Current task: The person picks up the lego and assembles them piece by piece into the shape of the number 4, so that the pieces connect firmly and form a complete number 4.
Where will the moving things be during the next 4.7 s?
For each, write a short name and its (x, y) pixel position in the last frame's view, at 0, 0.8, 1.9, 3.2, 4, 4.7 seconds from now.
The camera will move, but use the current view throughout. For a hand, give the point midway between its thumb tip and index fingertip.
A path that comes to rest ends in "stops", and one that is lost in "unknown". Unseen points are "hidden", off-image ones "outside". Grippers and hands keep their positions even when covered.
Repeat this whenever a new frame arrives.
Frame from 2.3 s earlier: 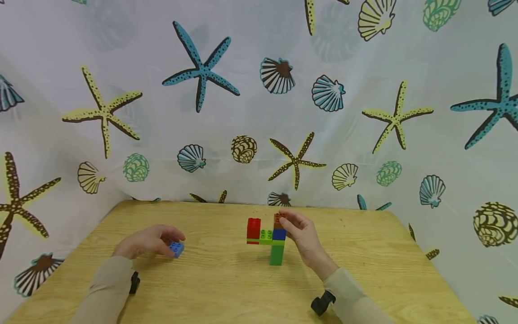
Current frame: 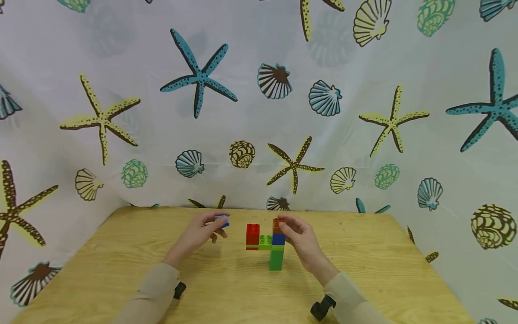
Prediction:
light blue lego brick: (222, 221) (243, 217) (252, 226) (251, 223) (250, 216) (249, 223)
left hand: (218, 212) (232, 211) (242, 219) (241, 218) (238, 212) (237, 220)

